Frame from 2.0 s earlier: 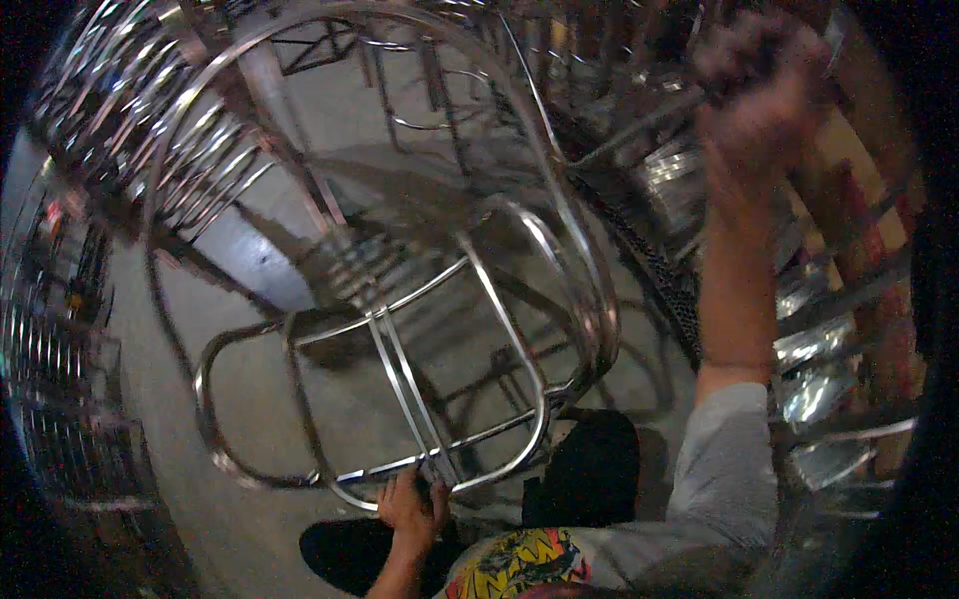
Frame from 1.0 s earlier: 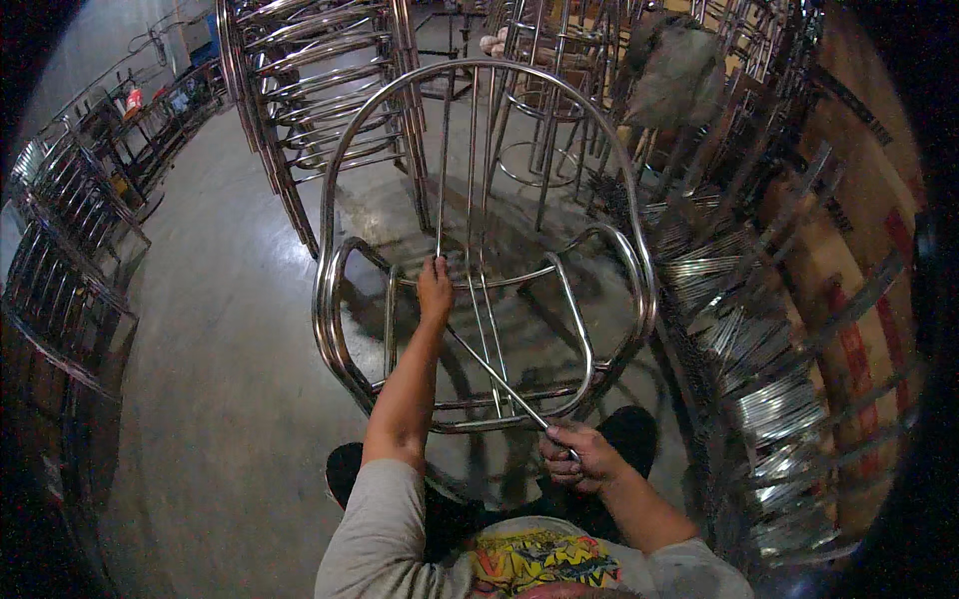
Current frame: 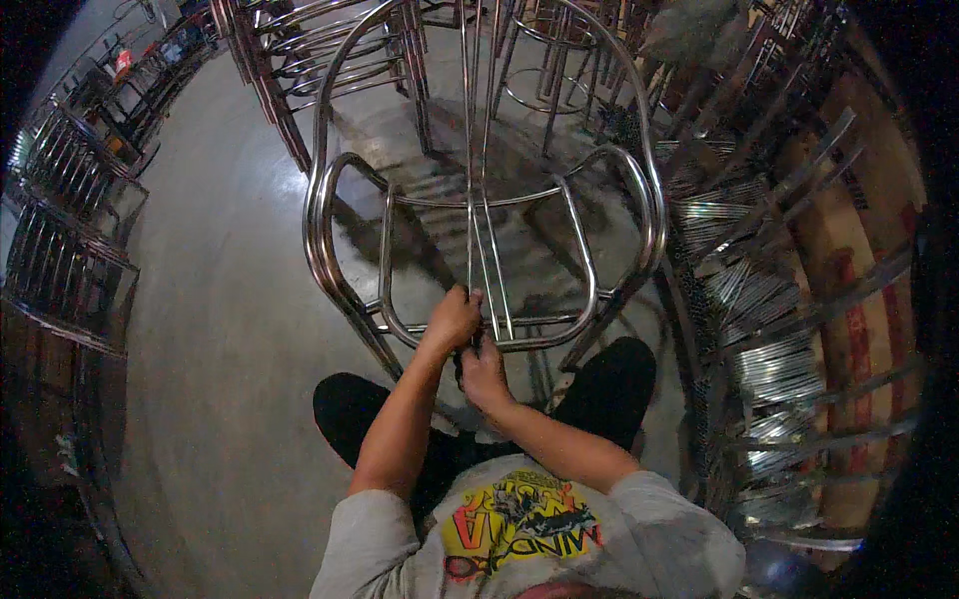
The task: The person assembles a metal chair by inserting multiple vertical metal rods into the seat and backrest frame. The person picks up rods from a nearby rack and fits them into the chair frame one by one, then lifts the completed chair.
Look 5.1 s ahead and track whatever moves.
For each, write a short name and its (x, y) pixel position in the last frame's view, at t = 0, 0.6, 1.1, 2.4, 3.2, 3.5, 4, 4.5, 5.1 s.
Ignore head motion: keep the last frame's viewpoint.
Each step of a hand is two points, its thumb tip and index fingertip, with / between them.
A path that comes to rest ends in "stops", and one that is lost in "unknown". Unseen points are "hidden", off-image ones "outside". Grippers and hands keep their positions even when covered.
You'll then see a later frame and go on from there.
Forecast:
chrome tubular chair frame: (482, 201) (481, 256) (478, 245) (479, 250) (477, 265) (477, 255) (466, 206) stops
bent chrome rod: (470, 210) (473, 222) (445, 210) (431, 219) (437, 209) (437, 206) (428, 201) (400, 218) (421, 224)
left hand: (470, 286)/(456, 295) (476, 311)/(472, 321) (465, 295)/(461, 304) (479, 307)/(465, 301) (471, 304)/(465, 311) (474, 299)/(466, 306) (467, 294)/(473, 305) (443, 269)/(470, 300) (424, 242)/(449, 268)
right hand: (461, 351)/(465, 345) (506, 367)/(516, 363) (505, 349)/(516, 343) (515, 350)/(526, 341) (505, 367)/(516, 359) (506, 360)/(517, 350) (512, 342)/(516, 322) (522, 357)/(523, 320) (508, 366)/(512, 332)

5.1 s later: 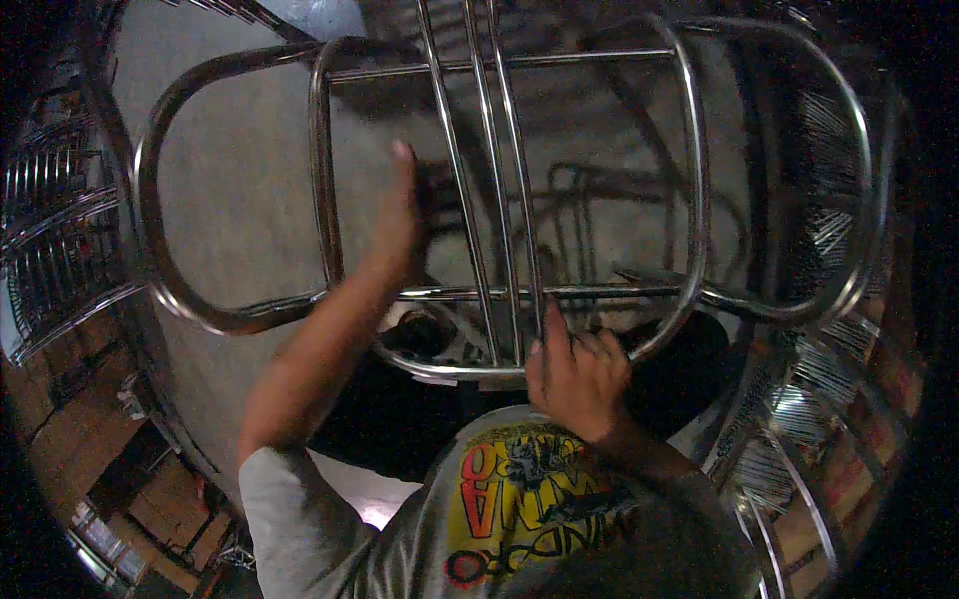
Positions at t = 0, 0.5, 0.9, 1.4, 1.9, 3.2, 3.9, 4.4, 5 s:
chrome tubular chair frame: (494, 63) (497, 68) (521, 88) (703, 122) (653, 94) (502, 96) (502, 96) (505, 84) (480, 112)
bent chrome rod: (435, 67) (463, 80) (466, 97) (458, 69) stops
bent chrome rod: hidden hidden hidden hidden (868, 143) (561, 176) (563, 104) (561, 90) (535, 97)
left hand: (410, 134)/(462, 164) (484, 115)/(487, 143) (518, 146)/(516, 169) (648, 322)/(633, 266) (672, 379)/(675, 332) (720, 274)/(654, 201) outside/(624, 7) (519, 354)/(446, 314) (486, 478)/(454, 458)
right hand: (541, 349)/(556, 299) (537, 314)/(548, 272) (551, 351)/(571, 332) (864, 235)/(865, 235) (901, 212)/(898, 210) outside (711, 579)/(709, 569) (610, 492)/(597, 481) (582, 460)/(584, 449)

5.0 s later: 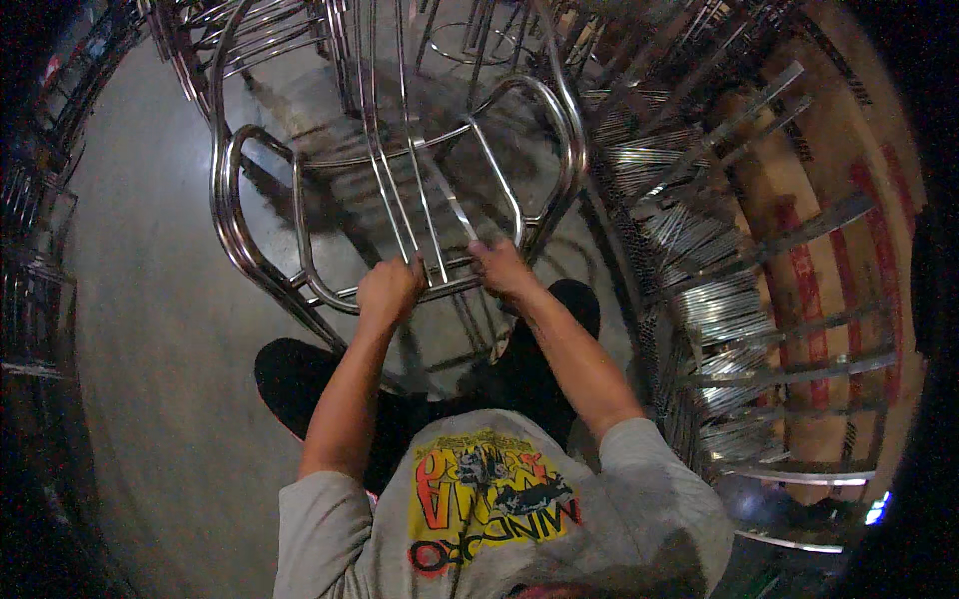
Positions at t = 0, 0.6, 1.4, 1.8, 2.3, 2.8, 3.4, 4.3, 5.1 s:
chrome tubular chair frame: (393, 153) (388, 150) (389, 150) (424, 138) (414, 143) (417, 136) (403, 150) stops
bent chrome rod: (369, 145) (369, 145) (376, 156) (400, 151) (387, 152) stops
bent chrome rod: (421, 147) (399, 147) (404, 144) (432, 134) stops
bent chrome rod: hidden hidden hidden hidden hidden (675, 95) (661, 78) (365, 99) (369, 90)
left hand: (420, 261)/(400, 284) (417, 251)/(403, 266) (400, 230)/(391, 246) (453, 203)/(439, 218) (488, 197)/(474, 212) (504, 191)/(490, 205) (499, 127)/(461, 110) (361, 65)/(362, 76) (369, 54)/(368, 61)
right hand: (474, 253)/(477, 261) (444, 225)/(458, 224) (419, 206)/(430, 209) (502, 172)/(512, 175) (615, 151)/(624, 150) (667, 107)/(667, 110) (815, 277)/(794, 264) (490, 235)/(495, 253) (479, 222)/(485, 237)

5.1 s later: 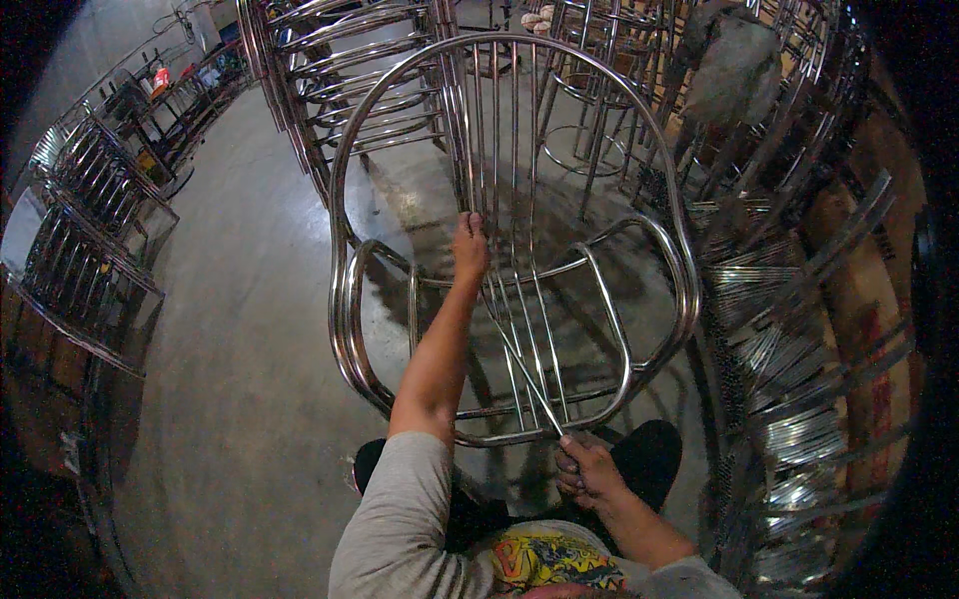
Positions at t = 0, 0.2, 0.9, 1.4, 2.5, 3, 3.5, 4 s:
chrome tubular chair frame: (506, 279) (506, 279) (506, 279) (506, 279) (510, 295) (515, 300) stops
bent chrome rod: (474, 273) (472, 274) (474, 294) (471, 294) (467, 289) (471, 287) (483, 283) (506, 290)
left hand: (475, 213)/(473, 214) (470, 213)/(469, 215) (471, 235)/(460, 238) (507, 410)/(503, 421) (507, 384)/(514, 396) (501, 387)/(504, 394) (514, 392)/(510, 397) (529, 410)/(523, 408)
right hand: (564, 438)/(566, 451) (561, 436)/(563, 446) (529, 445)/(531, 457) (519, 470)/(515, 477) (546, 449)/(533, 449) (544, 458)/(531, 458) stops

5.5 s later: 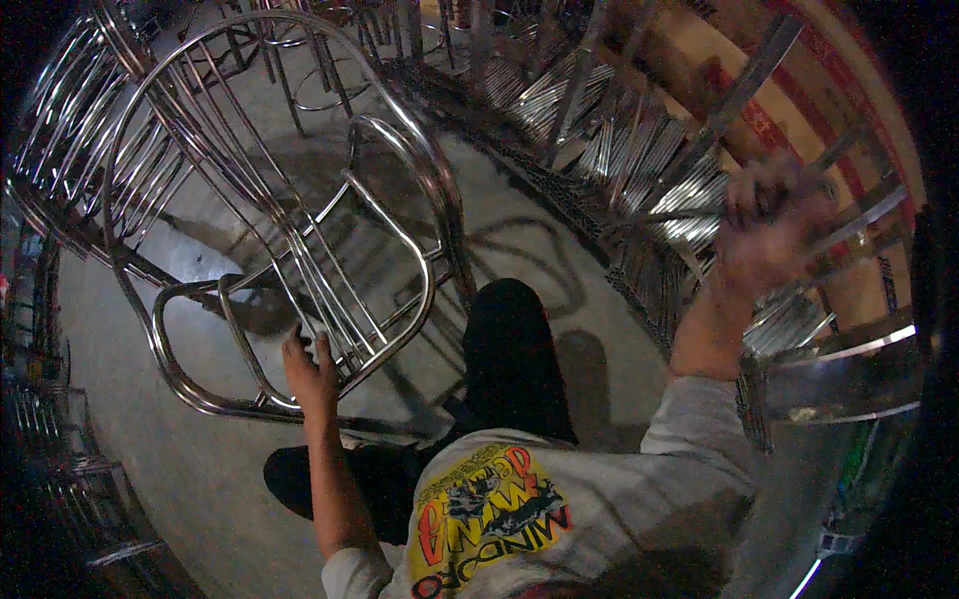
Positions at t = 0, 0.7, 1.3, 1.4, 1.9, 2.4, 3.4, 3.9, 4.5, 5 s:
bent chrome rod: hidden (304, 321) (299, 231) (300, 230) (301, 222) (307, 213) (296, 218) (292, 227) (295, 215) (295, 215)
left hand: (322, 335)/(301, 325) (165, 333)/(185, 317) (284, 306)/(265, 281) (282, 307)/(263, 282) (282, 308)/(262, 284) (277, 309)/(253, 289) (287, 315)/(262, 300) (289, 314)/(265, 300) (304, 290)/(282, 275) (320, 270)/(299, 254)
right hand: (801, 196)/(759, 186) (520, 521)/(497, 491) (355, 369)/(359, 369) (344, 361)/(348, 361) (333, 343)/(339, 338) (325, 338)/(331, 339) (312, 316)/(329, 313) (301, 315)/(314, 312) (395, 239)/(408, 229) (596, 210)/(595, 215)

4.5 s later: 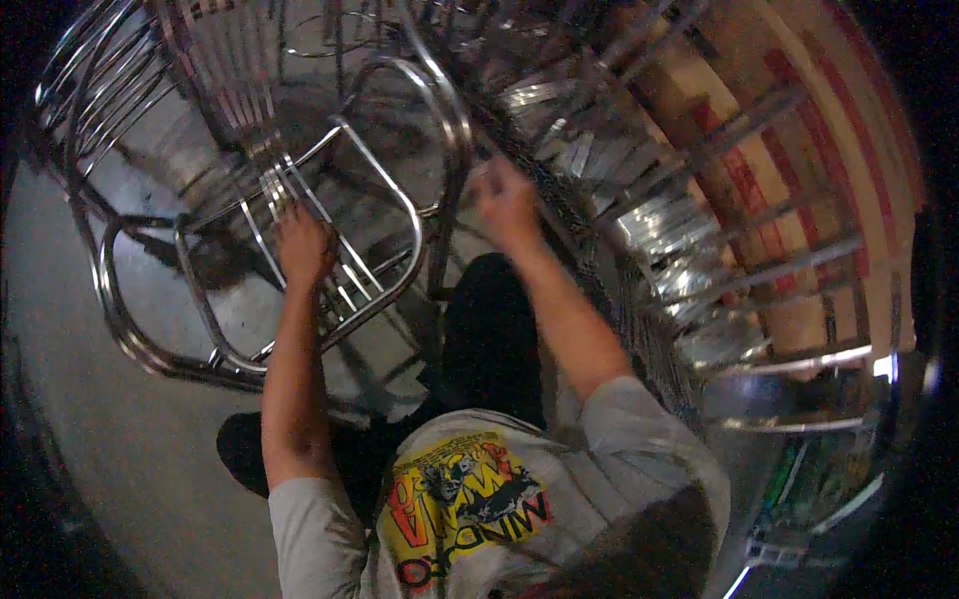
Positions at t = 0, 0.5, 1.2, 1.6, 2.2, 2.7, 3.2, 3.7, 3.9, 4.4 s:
bent chrome rod: hidden hidden hidden (660, 66) (172, 292) (159, 231) (166, 225) (170, 219) (183, 204) (204, 214)
left hand: (325, 228)/(298, 207) (350, 207)/(327, 186) (338, 216)/(310, 191) (302, 210)/(275, 192) (160, 199)/(134, 207) (152, 170)/(155, 171) (153, 171)/(157, 174) (162, 166)/(163, 167) (170, 171)/(167, 175) (249, 258)/(254, 274)
right hand: (477, 182)/(484, 176) (599, 204)/(596, 209) (603, 212)/(603, 218) (611, 263)/(621, 251) (319, 418)/(332, 392) (291, 358)/(301, 338) (296, 346)/(307, 327) (289, 331)/(302, 317) (283, 336)/(298, 322) (281, 356)/(285, 355)

